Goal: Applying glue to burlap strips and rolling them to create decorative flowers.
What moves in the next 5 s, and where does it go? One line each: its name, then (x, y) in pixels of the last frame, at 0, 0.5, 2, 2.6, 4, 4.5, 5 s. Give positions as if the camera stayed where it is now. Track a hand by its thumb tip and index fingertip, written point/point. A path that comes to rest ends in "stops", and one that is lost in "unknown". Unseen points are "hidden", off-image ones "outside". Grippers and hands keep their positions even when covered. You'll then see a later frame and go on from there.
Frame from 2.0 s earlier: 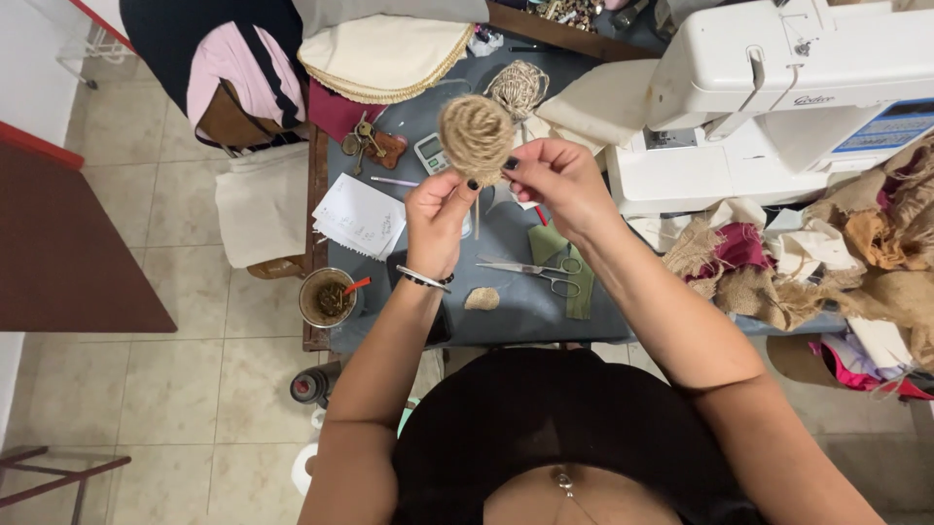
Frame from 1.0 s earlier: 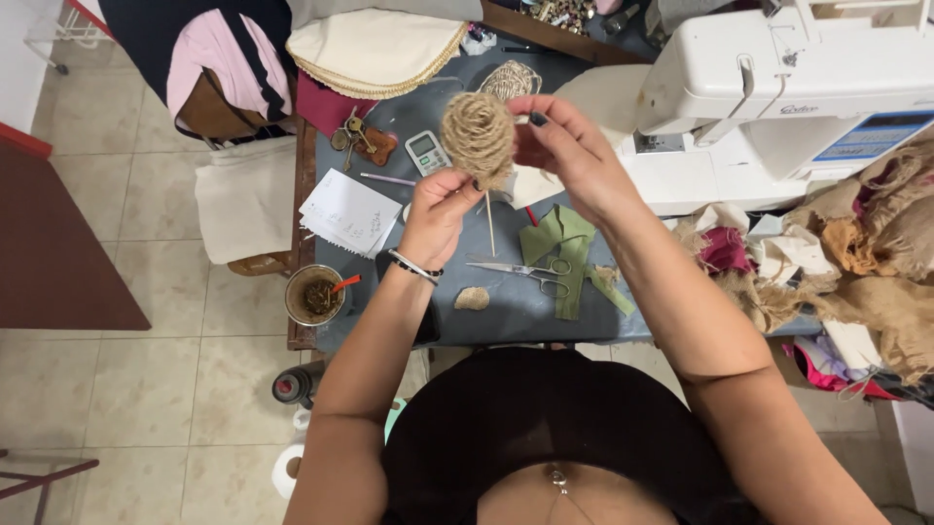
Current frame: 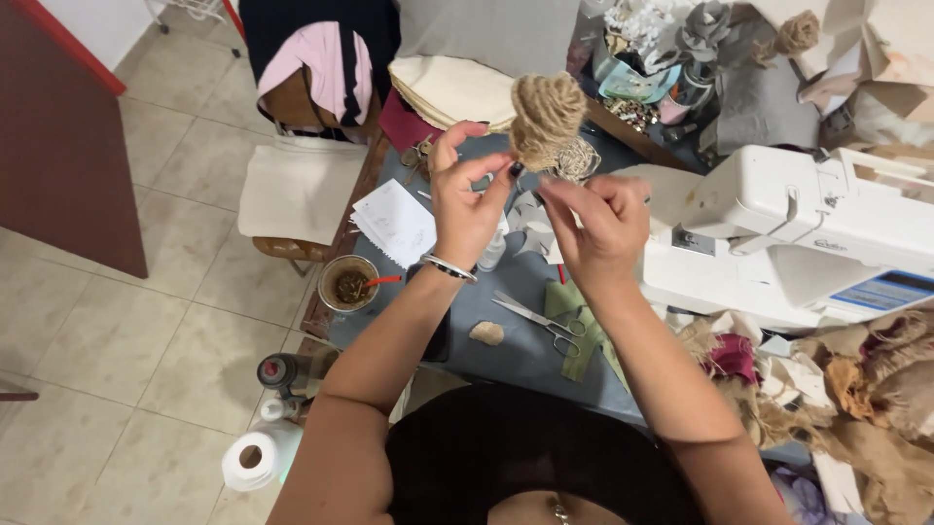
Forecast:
burlap flower on a wooden stick: (546, 120) (578, 136) (521, 252) (570, 245) (564, 226) (576, 247) (574, 251)
wide green fabric strip: (572, 318) (572, 318) (572, 318) (592, 289) (597, 292) (609, 287) (606, 293)
left hand: (517, 164)/(511, 155) (531, 177)/(533, 167) (527, 295)/(529, 273) (565, 283)/(572, 272) (566, 269)/(570, 262) (579, 287)/(583, 275) (582, 292)/(584, 281)
right hand: (548, 185)/(547, 175) (549, 172)/(555, 174) (605, 315)/(609, 321) (608, 267)/(590, 251) (616, 313)/(618, 303) (596, 287)/(601, 276) (593, 306)/(601, 284)

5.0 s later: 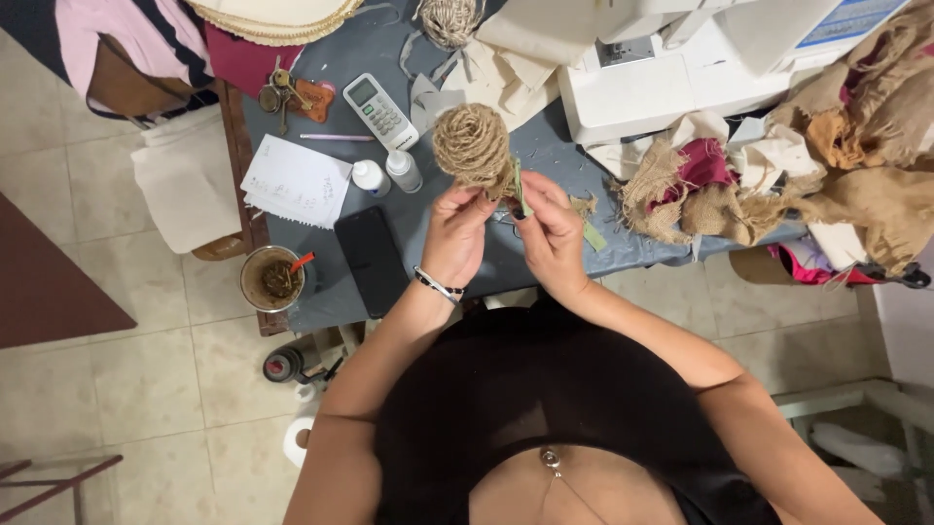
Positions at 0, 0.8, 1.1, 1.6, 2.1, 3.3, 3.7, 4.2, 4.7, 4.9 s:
burlap flower on a wooden stick: (473, 147) (475, 149) (424, 158) (383, 183) (418, 154) (423, 139) (422, 137) (444, 141) (456, 143) (464, 145)
wide green fabric strip: (518, 190) (504, 190) (480, 136) (428, 123) stops
narrow green fabric strip: (591, 233) (591, 233) (591, 233) (535, 186) (534, 153) (464, 185) (457, 211) (467, 193) (466, 194) (421, 178)
left hand: (501, 191)/(498, 177) (492, 188)/(489, 178) (451, 203)/(446, 184) (419, 220)/(414, 195) (439, 203)/(441, 190) (451, 189)/(450, 182) (452, 187)/(452, 183) (465, 192)/(462, 182) (462, 196)/(459, 186) (456, 200)/(455, 186)
right hand: (515, 206)/(513, 178) (523, 193)/(517, 177) (534, 112)/(542, 124) (558, 201)/(543, 173) (563, 153)/(548, 147) (487, 178)/(484, 162) (480, 208)/(477, 186) (460, 194)/(480, 169) (461, 198)/(487, 174) (457, 197)/(461, 159)

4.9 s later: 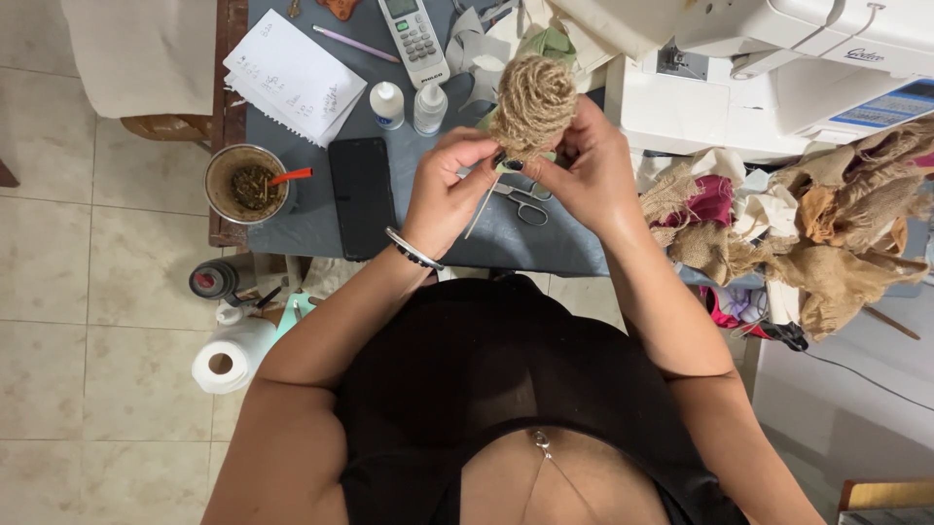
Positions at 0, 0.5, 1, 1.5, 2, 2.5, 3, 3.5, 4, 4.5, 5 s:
burlap flower on a wooden stick: (536, 104) (536, 77) (517, 84) (526, 87) (531, 73) (538, 59) (514, 76) (519, 60) (533, 53) (531, 45) (518, 47)
narrow green fabric strip: (496, 125) (515, 147) (532, 155) (535, 159) (523, 163) (511, 166) (502, 142) (494, 120) (524, 128) (529, 111) (537, 113)
left hand: (499, 161)/(504, 145) (514, 175)/(513, 144) (510, 149)/(516, 138) (508, 145)/(511, 143) (515, 134)/(515, 136) (532, 138)/(521, 136) (535, 146)/(522, 129) (524, 130)/(504, 119) (519, 116)/(520, 124) (528, 128)/(532, 112) (529, 123)/(529, 108)
right hand: (512, 158)/(532, 118) (525, 152)/(551, 114) (530, 151)/(558, 119) (538, 131)/(575, 113) (533, 150)/(528, 131) (518, 167)/(534, 140) (515, 167)/(526, 139) (536, 132)/(529, 128) (550, 122)/(547, 125) (542, 115)/(544, 116) (554, 109)/(549, 102)

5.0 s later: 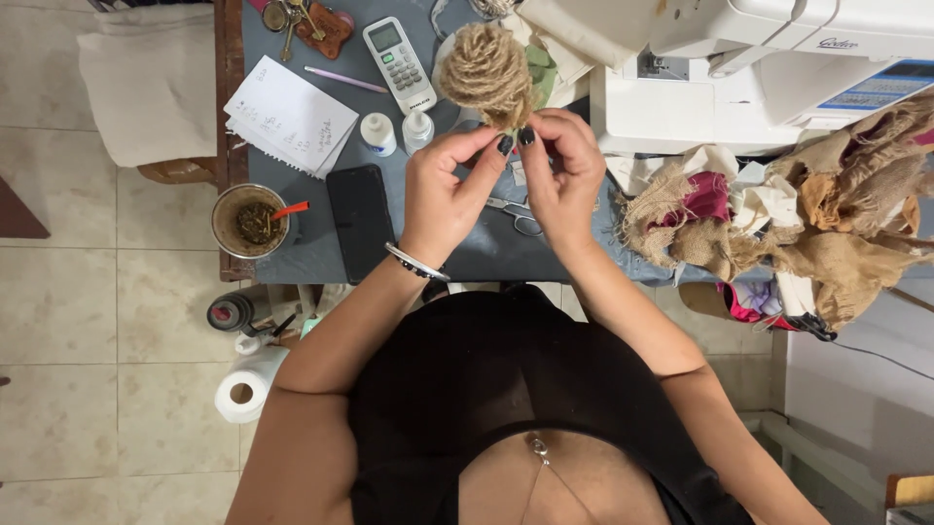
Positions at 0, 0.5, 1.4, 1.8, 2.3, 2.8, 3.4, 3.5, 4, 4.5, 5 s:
burlap flower on a wooden stick: (486, 73) (484, 65) (490, 56) (522, 40) (533, 33) (511, 81) (484, 56) (492, 54) (484, 38) (510, 15) (505, 12)
narrow green fabric strip: (506, 134) (495, 134) (500, 126) (508, 117) (522, 113) hidden hidden hidden (509, 118) (518, 98) (513, 101)
left hand: (503, 143)/(503, 128) (508, 143)/(498, 125) (487, 121)/(490, 121) (496, 121)/(495, 111) (506, 128)/(518, 106) (513, 127)/(505, 125) (505, 114)/(489, 136) (501, 115)/(485, 128) (494, 107)/(482, 129) (500, 104)/(504, 95) (502, 97)/(507, 101)
right hand: (528, 127)/(523, 121) (515, 126)/(519, 122) (516, 126)/(504, 136) (524, 120)/(517, 118) (535, 116)/(535, 118) (511, 130)/(532, 130) (506, 135)/(500, 128) (509, 129)/(505, 129) (517, 115)/(506, 124) (524, 104)/(520, 116) (519, 118)/(518, 101)

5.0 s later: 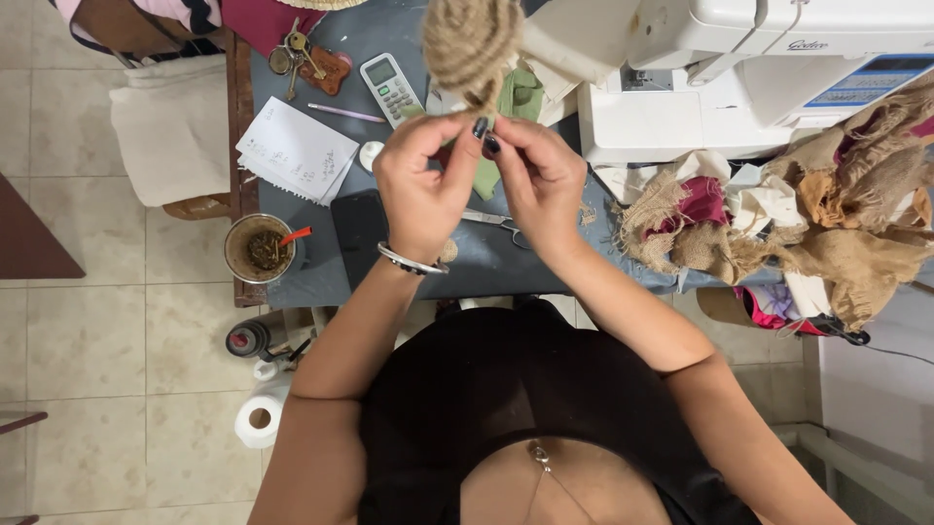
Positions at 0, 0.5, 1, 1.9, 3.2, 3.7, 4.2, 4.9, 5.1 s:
burlap flower on a wooden stick: (471, 44) (488, 39) (485, 42) (459, 38) (476, 40) (470, 22) (493, 44) (494, 70) (500, 83)
narrow green fabric strip: (486, 122) (500, 119) (496, 119) (477, 113) hidden (480, 98) (484, 111) (458, 101) (451, 98)
right hand: (495, 137)/(493, 122) (501, 138)/(493, 141) (488, 129)/(493, 126) (483, 149)/(475, 140) (477, 126)/(498, 137) (468, 141)/(470, 138) (470, 139)/(489, 143) (472, 146)/(490, 151) (460, 147)/(477, 148)

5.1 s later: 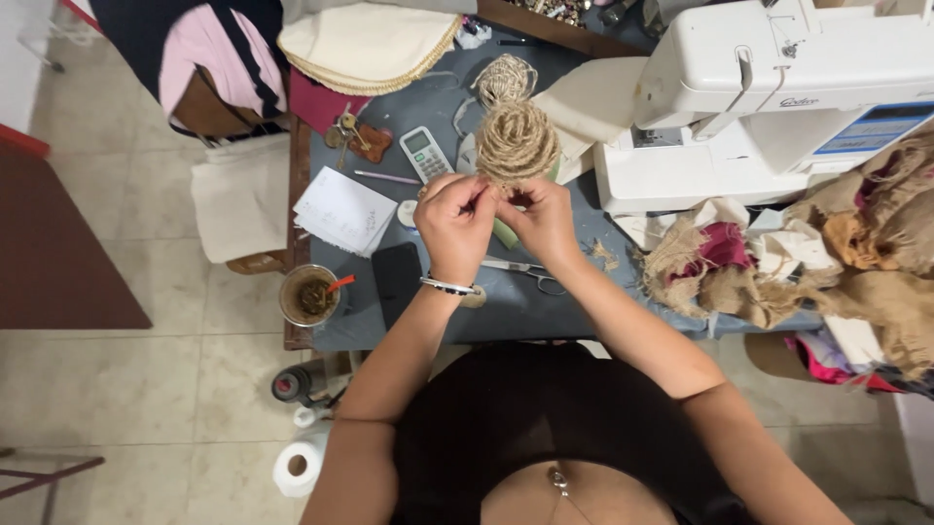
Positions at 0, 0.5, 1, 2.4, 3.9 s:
burlap flower on a wooden stick: (517, 143) (439, 98) (447, 107) (450, 104) (473, 134)
left hand: (492, 186)/(488, 186) (472, 163)/(454, 166) (474, 170)/(460, 168) (479, 175)/(481, 184) (490, 185)/(481, 186)
right hand: (484, 197)/(499, 197) (473, 199)/(469, 192) (473, 202)/(473, 192) (479, 204)/(477, 194) (489, 199)/(497, 198)

